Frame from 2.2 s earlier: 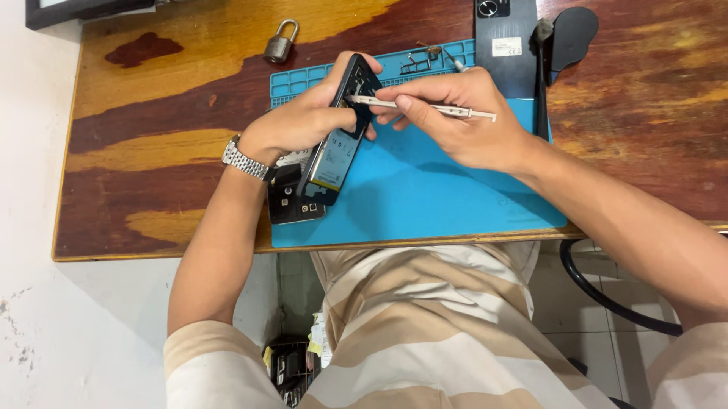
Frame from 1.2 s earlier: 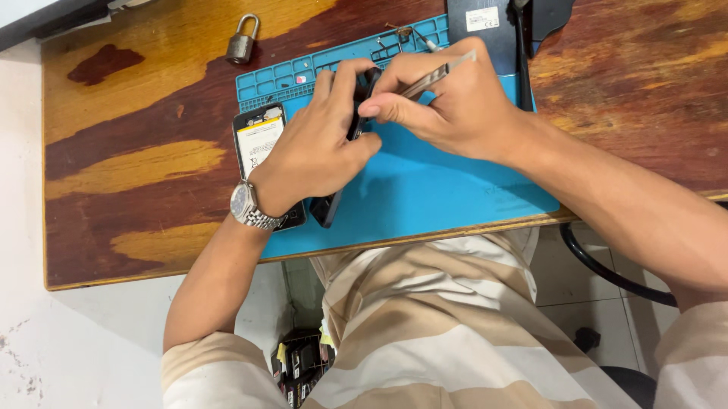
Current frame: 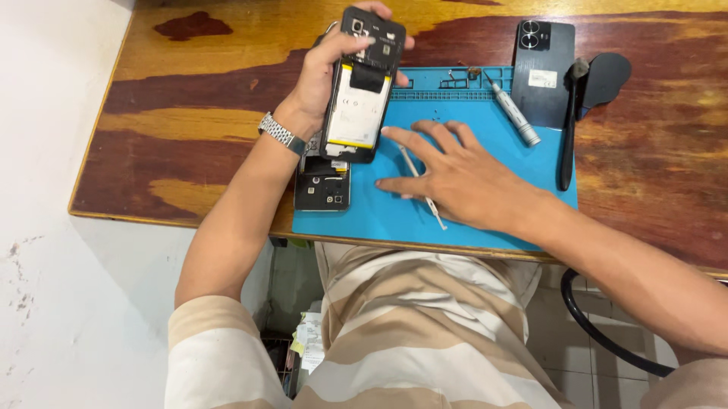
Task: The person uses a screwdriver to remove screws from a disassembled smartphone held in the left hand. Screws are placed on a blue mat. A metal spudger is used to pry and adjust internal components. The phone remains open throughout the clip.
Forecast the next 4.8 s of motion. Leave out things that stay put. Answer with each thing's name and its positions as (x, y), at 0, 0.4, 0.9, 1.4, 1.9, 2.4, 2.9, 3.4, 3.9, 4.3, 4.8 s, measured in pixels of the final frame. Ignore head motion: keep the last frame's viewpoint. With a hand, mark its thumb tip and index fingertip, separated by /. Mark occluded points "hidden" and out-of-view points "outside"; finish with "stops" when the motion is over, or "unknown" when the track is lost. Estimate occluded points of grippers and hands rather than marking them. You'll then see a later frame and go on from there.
opened black smartphone with exposed battery: (363, 86) (361, 81) (365, 82) (363, 83) (364, 84) (349, 69) stops
flat metal spudger: (422, 187) (425, 194) (431, 183) (459, 119) (528, 87) (526, 102) (524, 119) stops
silver precision screwdriver: (513, 112) (513, 112) (513, 112) (513, 112) (513, 112) (499, 85) (456, 122) (460, 126) (462, 127) (461, 122) (466, 121)
left hand: (363, 35)/(392, 7) (352, 21)/outside (347, 18)/outside (354, 16)/outside (365, 15)/outside (342, 9)/outside (337, 19)/outside (353, 40)/outside (367, 41)/(382, 5) stops
right hand: (425, 199)/(380, 186) (424, 208)/(384, 197) (410, 203)/(416, 191) (450, 124)/(450, 110) (520, 88)/(531, 79) (485, 94)/(507, 88) (423, 138)/(424, 124) (414, 139)/(422, 130) (412, 145)/(423, 128) (417, 148)/(438, 97) (420, 140)/(435, 96)

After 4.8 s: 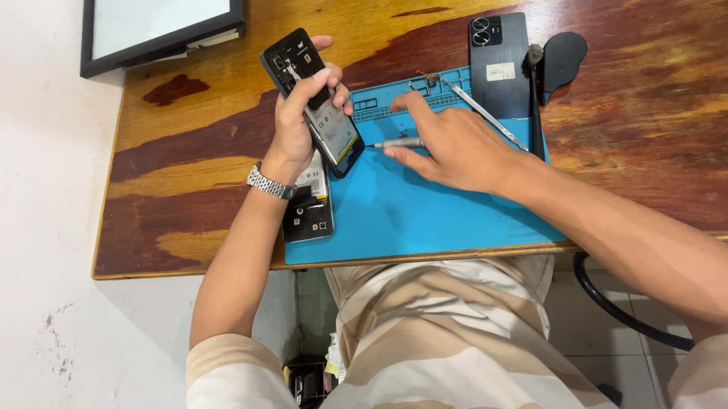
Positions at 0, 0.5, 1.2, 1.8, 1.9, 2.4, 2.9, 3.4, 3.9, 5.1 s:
silver precision screwdriver: (406, 142) (408, 145) (405, 144) (405, 145) (405, 146) (407, 139) (431, 142) (413, 152) (423, 158) (429, 148)
left hand: (321, 74)/(328, 39) (325, 74)/(332, 38) (323, 72)/(330, 37) (324, 74)/(330, 39) (324, 74)/(330, 39) (327, 74)/(331, 38) (329, 75)/(333, 38) (329, 74)/(333, 38) (330, 74)/(332, 37) (347, 69)/(342, 28)
right hand: (392, 155)/(400, 110) (394, 156)/(407, 145) (394, 155)/(404, 142) (396, 157)/(403, 129) (407, 158)/(397, 124) (400, 152)/(413, 140) (422, 153)/(448, 151) (414, 165)/(396, 148) (404, 187)/(403, 129) (406, 166)/(408, 119)

